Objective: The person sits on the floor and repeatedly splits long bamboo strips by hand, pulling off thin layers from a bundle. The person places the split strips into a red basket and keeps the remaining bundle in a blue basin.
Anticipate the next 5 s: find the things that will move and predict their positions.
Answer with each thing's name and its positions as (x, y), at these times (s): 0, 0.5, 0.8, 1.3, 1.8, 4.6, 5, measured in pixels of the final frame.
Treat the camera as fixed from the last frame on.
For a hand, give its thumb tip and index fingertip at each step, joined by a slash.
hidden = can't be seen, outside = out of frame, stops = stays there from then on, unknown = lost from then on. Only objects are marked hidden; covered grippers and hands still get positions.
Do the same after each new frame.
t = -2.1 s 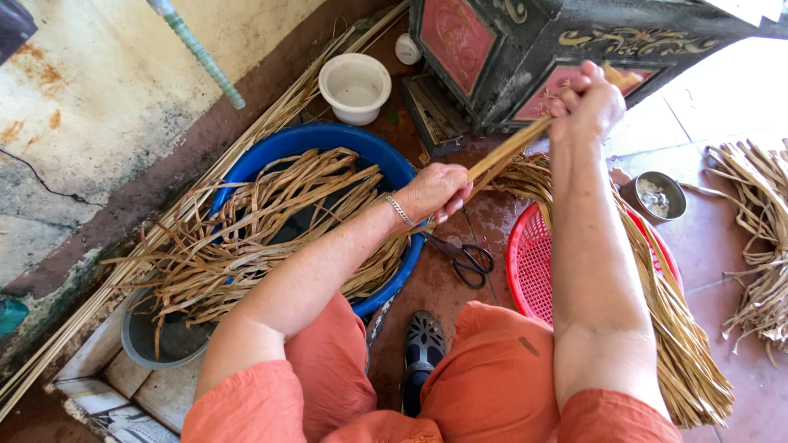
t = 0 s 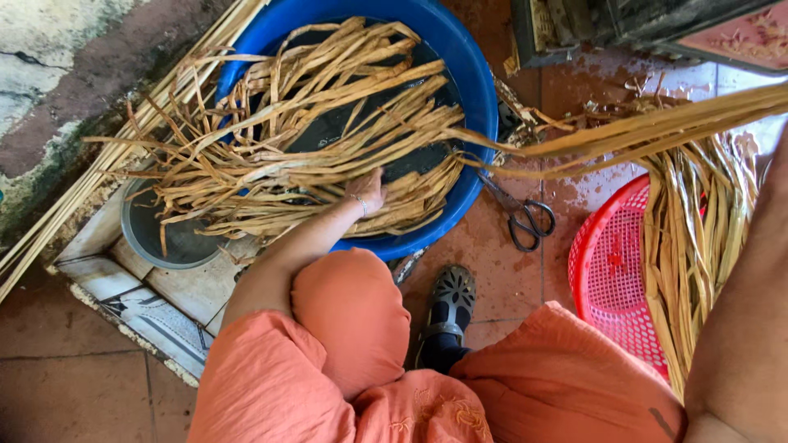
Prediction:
bundle of long tan strips: hidden (593, 161) (572, 137) (569, 116) (627, 91) hidden (580, 157)
single tan strip: hidden (352, 98) (467, 99) hidden hidden hidden hidden
left hand: (394, 187)/(391, 167) (432, 115)/(435, 120) (573, 43)/(566, 49) (624, 8)/(605, 57) (603, 101)/(582, 136) (411, 185)/(412, 171) (500, 71)/(512, 81)

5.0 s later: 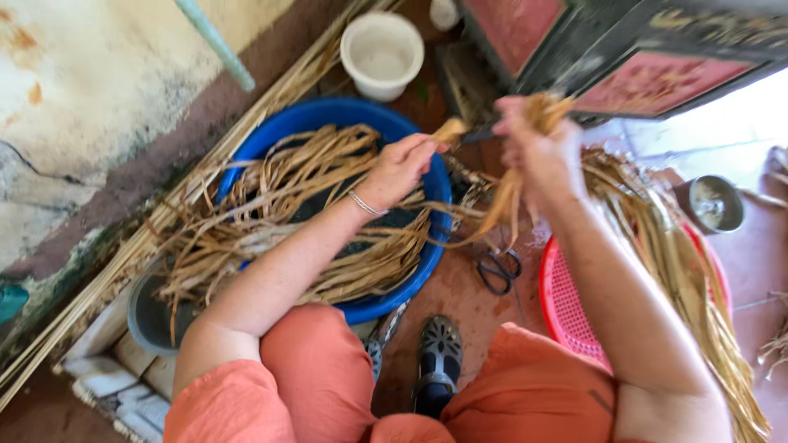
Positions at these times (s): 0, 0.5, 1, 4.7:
bundle of long tan strips: (505, 197) (504, 152) (497, 166) (559, 172)
single tan strip: (357, 180) (458, 146) hidden hidden
left hand: (433, 146)/(445, 152) (520, 86)/(522, 96) (517, 121)/(512, 150) (301, 191)/(297, 189)
right hand: (515, 109)/(510, 107) (559, 62)/(530, 49) (579, 57)/(559, 68) (695, 63)/(669, 74)

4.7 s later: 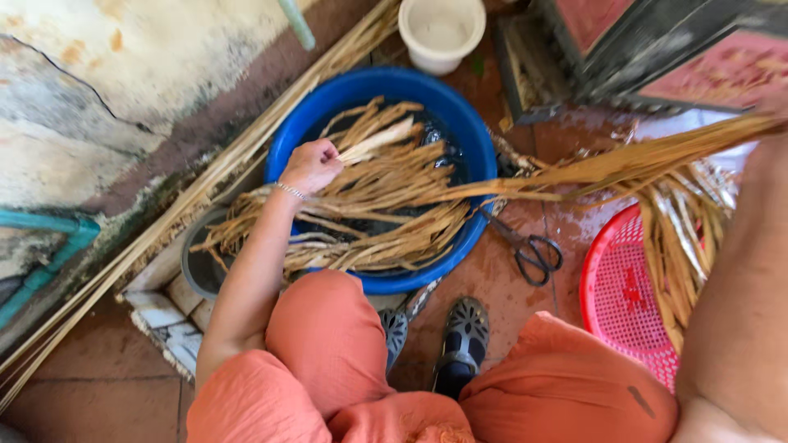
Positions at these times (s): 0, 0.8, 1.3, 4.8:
bundle of long tan strips: (628, 164) (521, 143) (529, 139) hidden
single tan strip: (339, 158) (423, 133) hidden hidden
left hand: (346, 161)/(342, 159) (460, 122)/(462, 92) (540, 74)/(532, 102) (429, 233)/(432, 209)
right hand: outside (513, 50)/(508, 50) (579, 28)/(550, 44) unknown

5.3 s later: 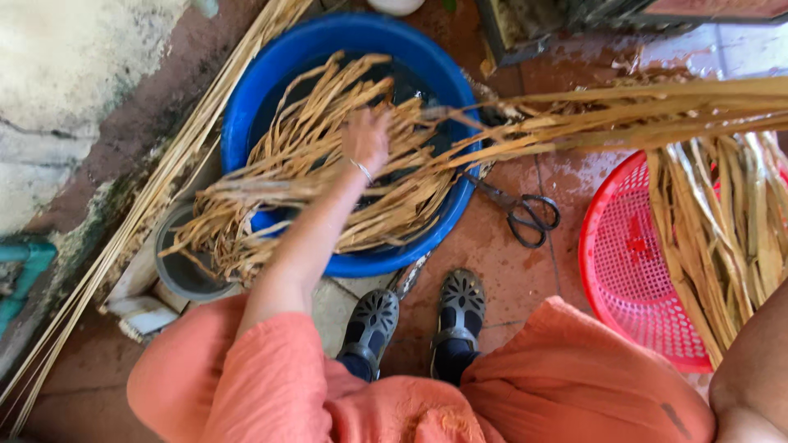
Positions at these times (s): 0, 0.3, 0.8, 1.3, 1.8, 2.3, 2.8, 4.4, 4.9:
bundle of long tan strips: hidden hidden (655, 102) (582, 105) (560, 100) (530, 108) (590, 82) (665, 163) (649, 152)
single tan strip: hidden hidden (338, 153) (378, 92) (473, 124) hidden hidden hidden hidden
left hand: (386, 129)/(392, 114) (378, 186)/(383, 178) (358, 157)/(356, 148) (423, 64)/(424, 62) (563, 30)/(562, 32) (569, 9)/(562, 17) (552, 90)/(539, 115) (401, 216)/(393, 230) (379, 194)/(393, 179)

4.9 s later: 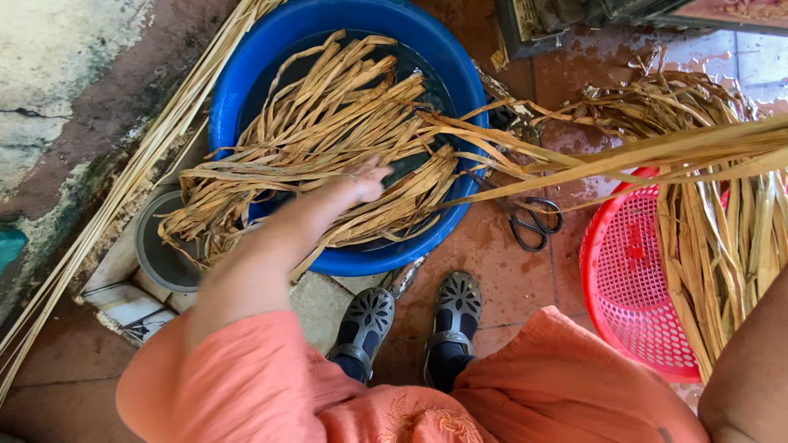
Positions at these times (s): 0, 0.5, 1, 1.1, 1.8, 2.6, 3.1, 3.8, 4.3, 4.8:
bundle of long tan strips: (655, 159) (641, 148) (611, 114) (564, 112) (513, 115) (608, 90) (656, 113) (659, 126) (609, 36) (558, 1)
single tan strip: hidden hidden (415, 106) (420, 129) hidden hidden hidden hidden hidden hidden
left hand: (375, 185)/(390, 169) (374, 170)/(401, 165) (374, 97)/(361, 95) (415, 77)/(414, 74) (540, 45)/(540, 76) (530, 128)/(512, 156) (485, 171)/(470, 190) (402, 183)/(398, 181) (572, 181)/(615, 18) (365, 94)/(349, 84)

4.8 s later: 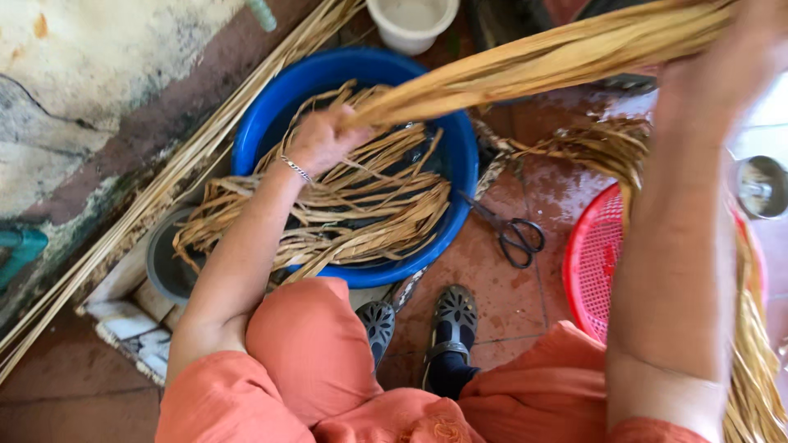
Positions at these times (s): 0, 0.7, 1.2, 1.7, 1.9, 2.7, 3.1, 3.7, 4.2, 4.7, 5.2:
bundle of long tan strips: (529, 68) (363, 251) (376, 220) (456, 137) (493, 107) (538, 227) (645, 294) (632, 294) (640, 290) (662, 298) (644, 312)
left hand: (375, 130)/(362, 123) (338, 251)/(345, 246) (339, 221)/(340, 207) (354, 200)/(338, 187) (356, 170)/(347, 166) (430, 146)/(441, 137) (579, 210)/(601, 196) (419, 196)/(422, 183) (413, 201)/(415, 189) (403, 199)/(404, 188) (403, 198)/(403, 189)
right hand: outside (397, 245)/(390, 238) (416, 177)/(428, 166) (540, 45)/(548, 57) (638, 16)/(631, 28) (690, 356)/(683, 347) outside/(761, 441) outside (626, 329)/(665, 303) (664, 349)/(691, 317) (551, 333)/(605, 301)

